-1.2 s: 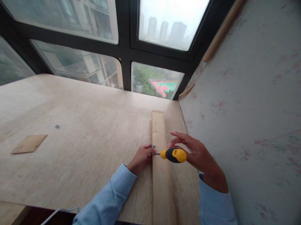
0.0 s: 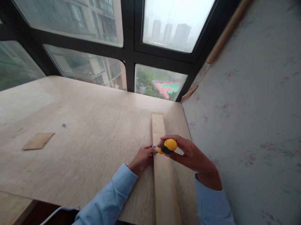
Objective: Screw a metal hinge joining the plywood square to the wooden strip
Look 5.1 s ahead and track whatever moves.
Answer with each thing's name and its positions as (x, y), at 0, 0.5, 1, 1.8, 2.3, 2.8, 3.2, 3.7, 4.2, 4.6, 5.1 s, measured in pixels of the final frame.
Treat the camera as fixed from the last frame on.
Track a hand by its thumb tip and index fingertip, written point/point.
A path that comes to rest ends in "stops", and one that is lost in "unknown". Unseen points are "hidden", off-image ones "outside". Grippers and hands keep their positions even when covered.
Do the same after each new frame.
yellow and black screwdriver: (166, 147) (170, 144) (172, 143) (172, 144) (174, 143) (172, 141) (170, 142) (170, 139) (171, 140) (170, 139) (168, 138)
right hand: (166, 154)/(161, 139) (166, 152)/(162, 131) (163, 154)/(167, 123) (165, 151)/(164, 127) (168, 150)/(165, 129) (168, 149)/(170, 124) (167, 153)/(174, 120) (167, 152)/(171, 121) (168, 151)/(170, 122) (163, 154)/(170, 121) (163, 154)/(169, 120)

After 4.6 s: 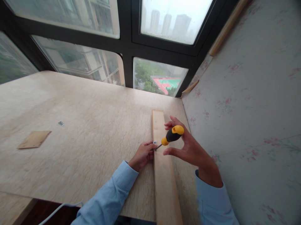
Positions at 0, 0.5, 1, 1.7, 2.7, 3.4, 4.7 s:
yellow and black screwdriver: (171, 136) (169, 134) (172, 137) (170, 138) (169, 138) (161, 137) (166, 140)
right hand: (164, 151)/(171, 117) (164, 150)/(170, 116) (165, 152)/(172, 116) (168, 146)/(165, 123) (165, 146)/(162, 128) (161, 144)/(157, 127) (164, 149)/(162, 131)

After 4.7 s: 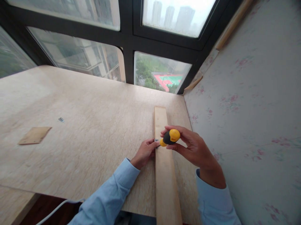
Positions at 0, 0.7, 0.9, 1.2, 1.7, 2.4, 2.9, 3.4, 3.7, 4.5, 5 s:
right hand: (167, 147)/(165, 128) (161, 151)/(166, 131) (166, 153)/(166, 125) (164, 149)/(171, 132) (169, 150)/(169, 133) (163, 148)/(174, 133) (168, 153)/(172, 135) (174, 152)/(171, 127) (168, 155)/(176, 115) (176, 149)/(174, 122) (175, 150)/(173, 122)

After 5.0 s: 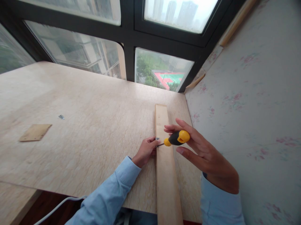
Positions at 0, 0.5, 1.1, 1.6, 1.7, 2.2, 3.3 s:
yellow and black screwdriver: (175, 139) (202, 129) (187, 139) (189, 140) (189, 139) (188, 136) (188, 136)
right hand: (177, 148)/(176, 120) (204, 120)/(206, 110) (182, 127)/(184, 129) (185, 130)/(188, 128) (186, 131)/(188, 128) (173, 131)/(174, 124) (164, 131)/(169, 124)

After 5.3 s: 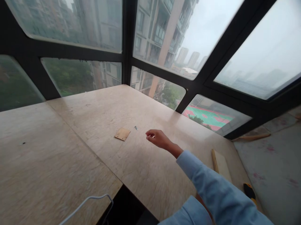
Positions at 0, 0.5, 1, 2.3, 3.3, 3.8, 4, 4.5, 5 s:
plywood square: (122, 134) (122, 134) (122, 134) (125, 137) (215, 191) (205, 184) (204, 182) stops
long wooden strip: (222, 170) (222, 170) (222, 170) (222, 170) (222, 170) (222, 170) (222, 170) outside outside
right hand: (148, 137)/(145, 136) (142, 135)/(138, 134) (161, 146)/(159, 149) (170, 166)/(166, 167) (227, 204)/(215, 198) (234, 199)/(229, 182) (223, 197)/(216, 174) (219, 195)/(211, 178) (221, 197)/(211, 181)

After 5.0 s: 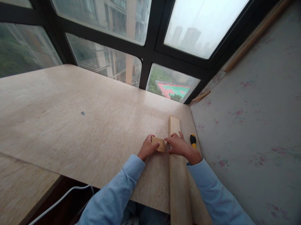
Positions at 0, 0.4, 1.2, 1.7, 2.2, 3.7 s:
plywood square: (159, 144) (158, 145) (157, 145) (157, 145) (157, 144) (166, 144)
left hand: (159, 144)/(155, 136) (158, 144)/(155, 136) (158, 144)/(155, 136) (158, 143)/(155, 136) (158, 143)/(156, 136) (170, 143)/(163, 137)

